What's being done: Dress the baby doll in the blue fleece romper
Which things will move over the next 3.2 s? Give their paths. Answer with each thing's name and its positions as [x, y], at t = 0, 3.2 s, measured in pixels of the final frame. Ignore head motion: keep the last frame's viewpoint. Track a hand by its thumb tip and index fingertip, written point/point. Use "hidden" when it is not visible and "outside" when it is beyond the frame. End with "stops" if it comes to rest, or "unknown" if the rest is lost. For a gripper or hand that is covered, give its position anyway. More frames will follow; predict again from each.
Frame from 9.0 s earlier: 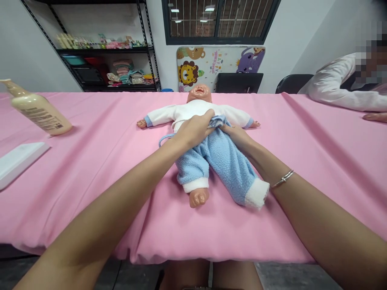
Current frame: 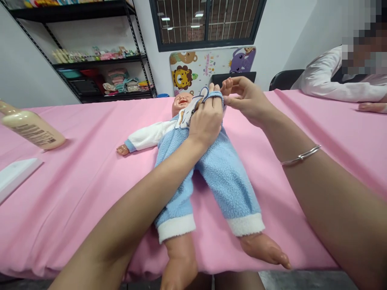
left hand: [214, 109]/[222, 96] [175, 116]/[168, 128]
right hand: [217, 101]/[222, 86] [233, 120]/[250, 116]

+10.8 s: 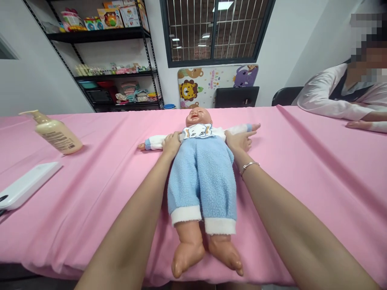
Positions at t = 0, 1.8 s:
baby doll in white top: [201, 153] [200, 142]
blue fleece romper: [201, 168] [202, 155]
right hand: [225, 134]/[236, 130] [211, 143]/[217, 132]

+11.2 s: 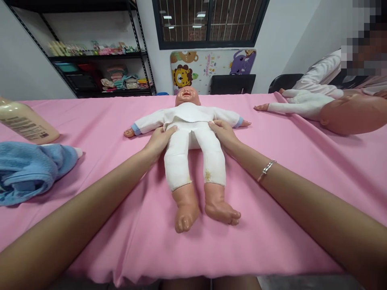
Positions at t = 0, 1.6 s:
right hand: [207, 124]/[210, 125] [210, 125]/[207, 135]

